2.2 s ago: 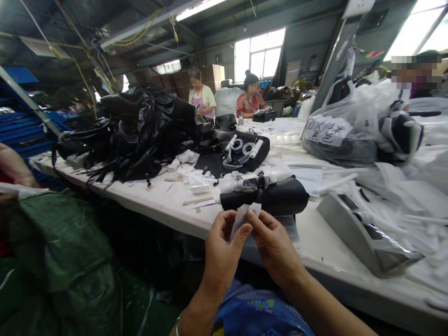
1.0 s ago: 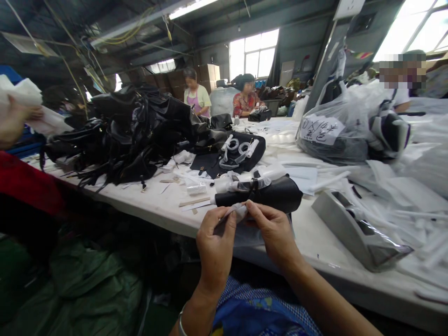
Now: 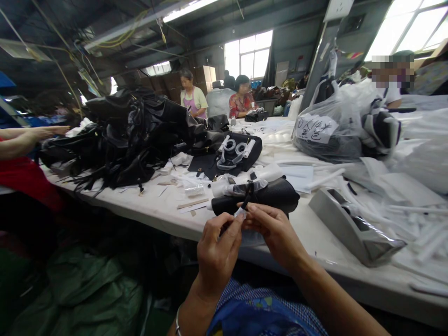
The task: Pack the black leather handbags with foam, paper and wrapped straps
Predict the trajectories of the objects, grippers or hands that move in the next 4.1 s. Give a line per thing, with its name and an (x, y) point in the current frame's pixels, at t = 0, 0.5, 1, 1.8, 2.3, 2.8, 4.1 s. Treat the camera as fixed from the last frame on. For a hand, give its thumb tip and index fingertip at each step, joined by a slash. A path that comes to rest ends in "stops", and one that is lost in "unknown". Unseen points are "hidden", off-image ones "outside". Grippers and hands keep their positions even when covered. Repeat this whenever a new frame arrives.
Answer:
small white wrapping paper: (240, 215) (231, 229) (238, 230) (239, 222) (243, 219) hidden (242, 219)
piece of clear tape: hidden hidden hidden hidden hidden (395, 244) (245, 210)
left hand: (236, 228)/(245, 214) (207, 246)/(208, 229) (241, 235)/(246, 233) (244, 223)/(244, 230) (248, 224)/(242, 224) unknown
right hand: (247, 209)/(238, 208) (245, 207)/(241, 203) (244, 208)/(241, 202) (353, 210)/(349, 202) (381, 221)/(376, 229) (404, 250)/(400, 256) (247, 229)/(242, 210)

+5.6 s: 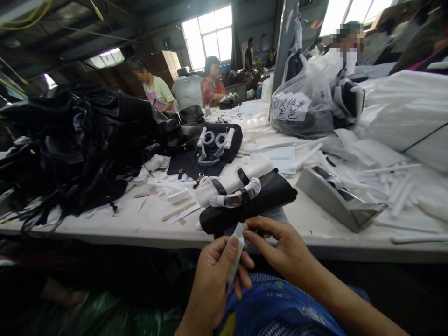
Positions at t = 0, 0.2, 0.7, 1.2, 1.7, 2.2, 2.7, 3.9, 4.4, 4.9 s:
black leather handbag with wrapped straps: (247, 203) (247, 203) (247, 203) (247, 203) (247, 203) (246, 204) (239, 190) (232, 186) (254, 213) (261, 207)
small white wrapping paper: (237, 248) (238, 253) (241, 254) (240, 245) (238, 244) (258, 232) (239, 186) hidden hidden hidden
left hand: (238, 238)/(247, 253) (240, 239)/(251, 254) (243, 240)/(256, 256) (248, 243)/(254, 252) (246, 238)/(253, 238) (197, 231)/(206, 228) (216, 197)/(215, 194) (236, 128)/(223, 141) (312, 177)/(303, 175) (252, 239)/(248, 208)
right hand: (245, 234)/(240, 233) (244, 234)/(235, 229) (238, 231)/(234, 229) (238, 253)/(230, 217) (252, 219)/(246, 214) (277, 203)/(293, 176) (270, 187)/(269, 183) unknown

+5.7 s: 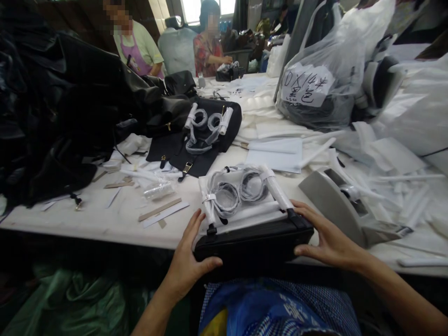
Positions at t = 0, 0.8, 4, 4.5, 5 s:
black leather handbag with wrapped straps: (251, 222) (249, 213) (249, 205) (253, 220) (241, 234)
white foam strip: hidden hidden hidden (272, 112) (377, 175)
left hand: (221, 258)/(203, 215) (222, 234)/(212, 222) (256, 223)/(254, 218) (265, 226)/(254, 218) (234, 226)/(224, 217)
right hand: (294, 248)/(285, 207) (285, 235)/(277, 219) unknown

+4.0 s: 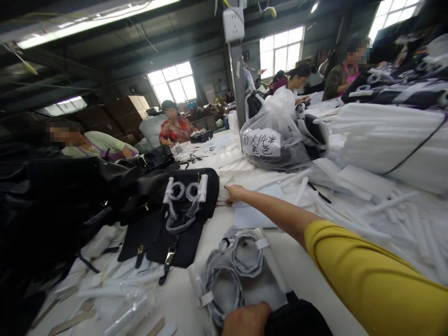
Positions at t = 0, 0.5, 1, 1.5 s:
black leather handbag with wrapped straps: (255, 299) outside outside outside
white foam strip: hidden (241, 177) (376, 279) (341, 278)
left hand: (274, 335)/(269, 321) outside/(269, 329) outside outside

